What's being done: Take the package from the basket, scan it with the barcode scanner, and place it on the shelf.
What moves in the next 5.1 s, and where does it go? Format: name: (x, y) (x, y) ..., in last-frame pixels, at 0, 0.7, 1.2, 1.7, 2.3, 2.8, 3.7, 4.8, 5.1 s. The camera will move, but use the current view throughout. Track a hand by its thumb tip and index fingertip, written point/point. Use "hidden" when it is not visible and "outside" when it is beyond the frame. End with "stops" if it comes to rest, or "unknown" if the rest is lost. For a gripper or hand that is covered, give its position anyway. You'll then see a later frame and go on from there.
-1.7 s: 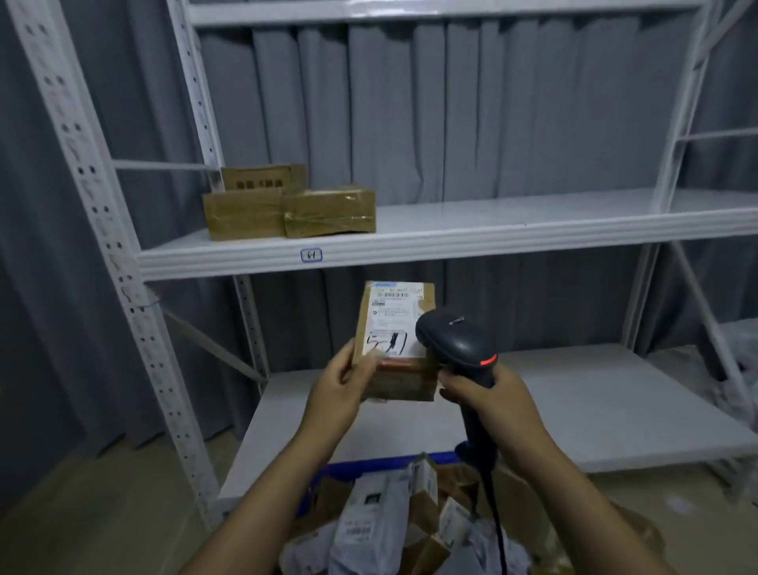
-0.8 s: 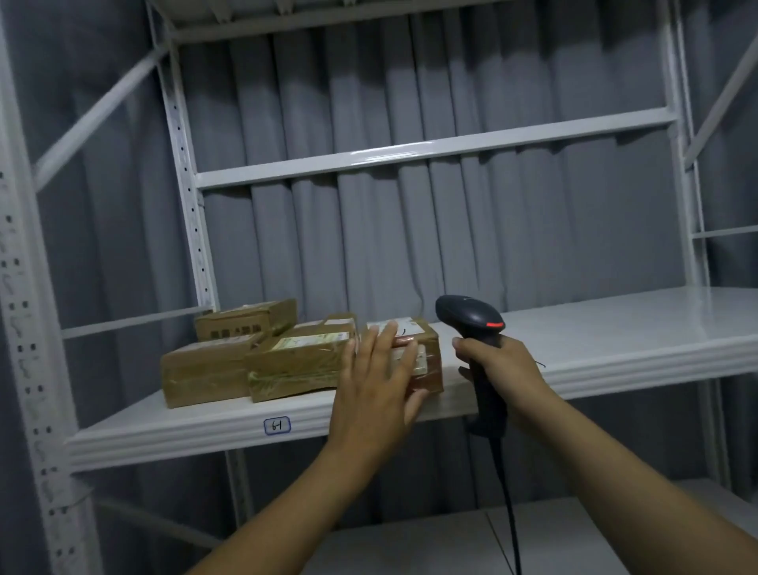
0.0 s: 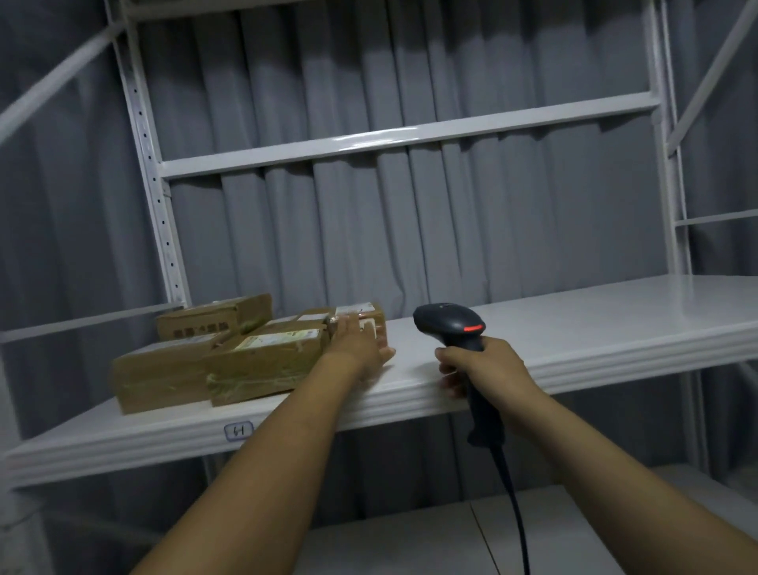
black barcode scanner: (465, 356) outside outside outside outside outside outside (483, 386) (495, 392)
grey mailer with white label: outside outside outside outside outside outside outside (380, 363) (376, 352)
left hand: (391, 348)/(374, 326) outside outside outside outside outside outside (404, 415)/(394, 361) (420, 384)/(393, 338)
right hand: (440, 354)/(442, 360) outside outside outside outside outside outside (450, 383)/(454, 385) (463, 385)/(470, 394)

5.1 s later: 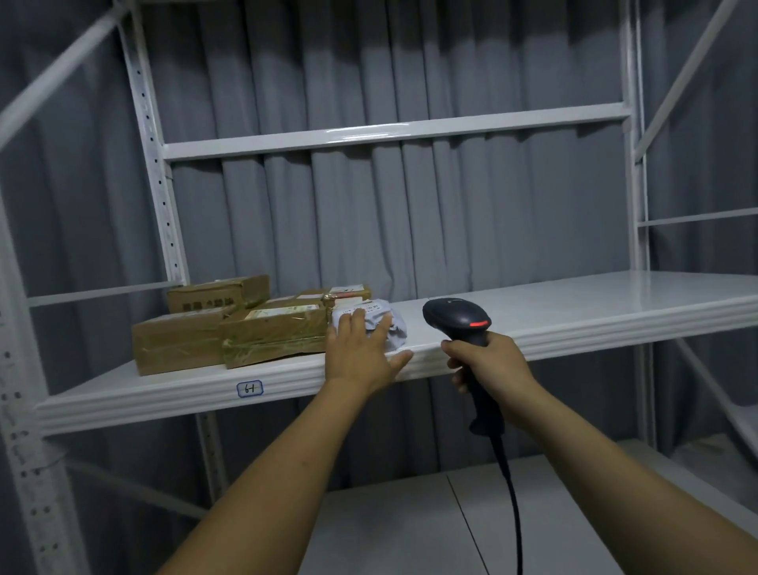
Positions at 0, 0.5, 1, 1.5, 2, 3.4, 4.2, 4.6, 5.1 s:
black barcode scanner: (469, 350) (488, 402) outside outside outside outside (553, 535) (512, 329) (519, 309)
small box marked 2-3: outside outside outside outside outside outside (433, 455) (435, 313) (439, 311)
left hand: (408, 348)/(386, 310) (398, 371)/(375, 333) outside outside outside outside (431, 478)/(396, 412) (447, 333)/(419, 286) (455, 319)/(453, 280)
right hand: (444, 345)/(449, 352) (457, 397)/(467, 411) outside outside outside outside (514, 542)/(502, 495) (483, 317)/(479, 319) (496, 300)/(498, 304)

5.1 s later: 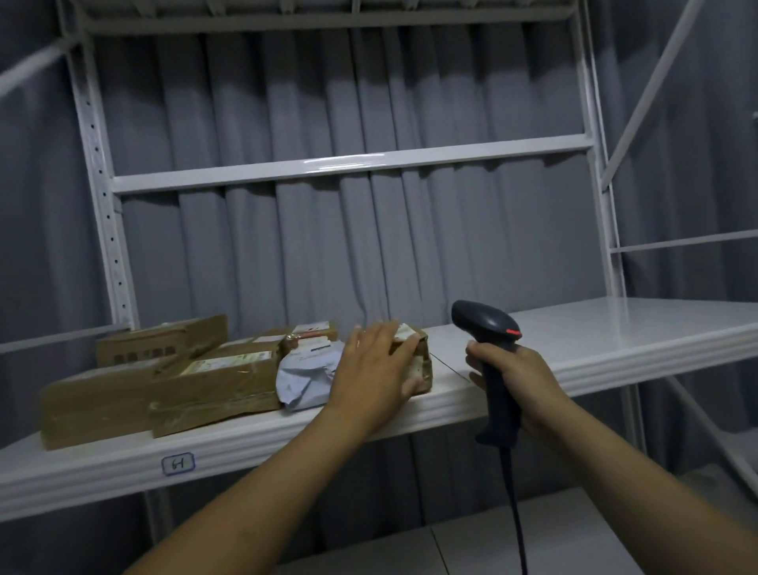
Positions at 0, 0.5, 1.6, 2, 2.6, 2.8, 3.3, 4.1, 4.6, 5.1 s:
black barcode scanner: (493, 356) (488, 372) (495, 396) outside outside outside outside outside outside outside
small box marked 2-3: (405, 358) (374, 348) (366, 341) stops
left hand: (422, 369)/(418, 323) (385, 359)/(387, 323) (398, 374)/(384, 339) outside/(501, 565) outside outside outside outside outside outside
right hand: (466, 346)/(470, 350) (460, 366)/(461, 371) (467, 391)/(470, 399) outside outside outside outside outside outside outside

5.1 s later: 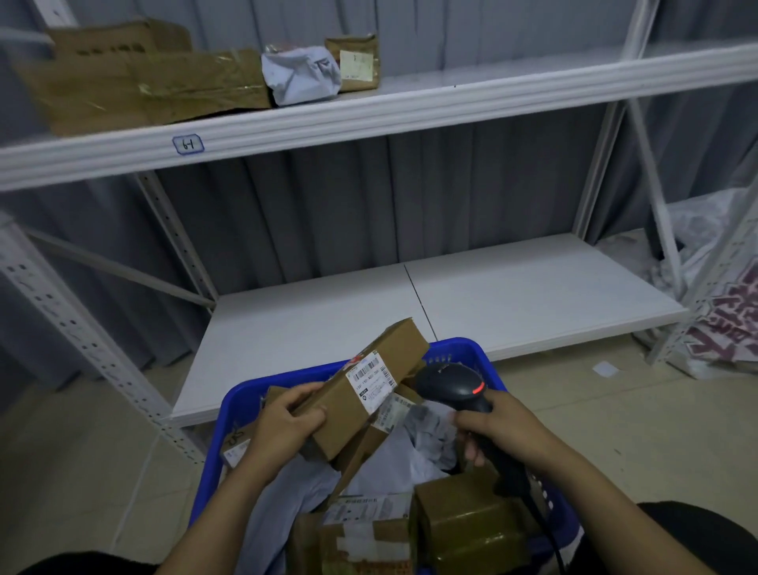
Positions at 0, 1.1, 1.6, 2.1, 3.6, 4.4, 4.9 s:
black barcode scanner: (469, 411) (511, 63) (508, 52) (521, 69) (499, 395) (467, 394) (455, 421)
long narrow cardboard box: (361, 387) (402, 67) (397, 70) (404, 68) stops
crumpled grey mailer: (432, 433) hidden hidden hidden (428, 386) (393, 397) (334, 385)
left hand: (328, 409)/(326, 384) (443, 43)/(419, 14) (421, 60)/(400, 27) (414, 63)/(403, 27) (406, 376)/(407, 378) (384, 399)/(374, 391) (334, 406)/(312, 386)
right hand: (453, 417)/(453, 421) (477, 52)/(475, 57) (483, 43)/(482, 45) (492, 61)/(489, 72) (478, 388)/(475, 391) (449, 390)/(437, 391) (435, 420)/(436, 426)

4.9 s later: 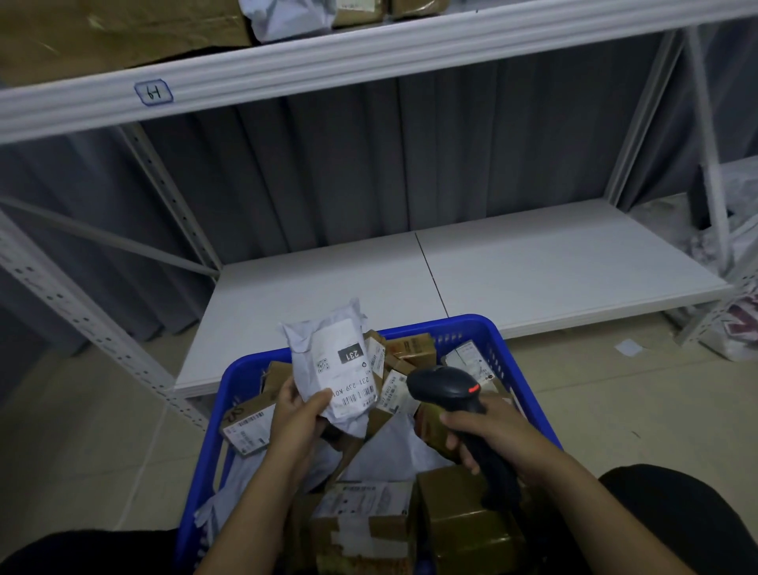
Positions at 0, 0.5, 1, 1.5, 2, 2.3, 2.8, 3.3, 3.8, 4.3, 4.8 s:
black barcode scanner: (462, 417) (458, 430) (468, 417) (510, 215) outside outside outside outside (509, 1) (538, 236) (518, 359)
crumpled grey mailer: (333, 368) (325, 365) (330, 342) (410, 180) outside outside outside outside outside (377, 10) (377, 10)
left hand: (331, 392)/(309, 369) (325, 392)/(302, 364) (323, 368)/(310, 348) (382, 162)/(397, 159) outside outside outside outside (405, 14)/outside (410, 214)/(404, 173) (388, 374)/(367, 338)
right hand: (439, 416)/(440, 422) (435, 436)/(438, 440) (444, 422)/(445, 429) (479, 220)/(465, 201) outside outside outside outside outside/(477, 15) (508, 234)/(514, 244) (497, 359)/(501, 370)

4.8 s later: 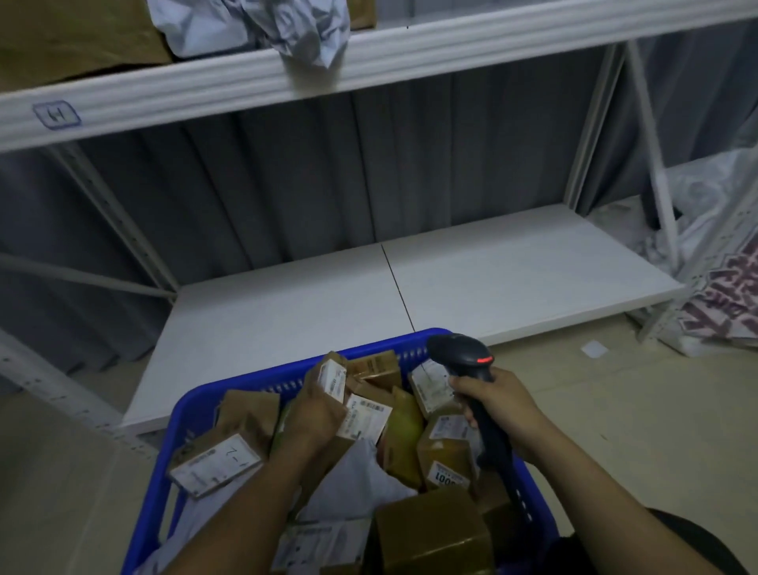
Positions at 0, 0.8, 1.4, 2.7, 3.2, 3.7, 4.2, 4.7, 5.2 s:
black barcode scanner: (473, 383) (426, 396) (394, 411) (337, 344) (57, 28) outside (46, 7) outside (196, 282)
flat cardboard box with side label: (326, 389) (325, 393) (279, 396) (123, 349) hidden outside outside outside outside
left hand: (348, 401)/(326, 364) (338, 408)/(325, 397) (269, 418)/(239, 398) (170, 344)/(129, 320) outside outside outside outside (136, 305)/(128, 253)
right hand: (451, 384)/(457, 395) (401, 395)/(406, 403) (377, 420)/(381, 423) (307, 356)/(320, 366) outside/(39, 65) outside/(12, 5) (11, 19)/(41, 28) outside/(52, 13) (161, 285)/(171, 299)

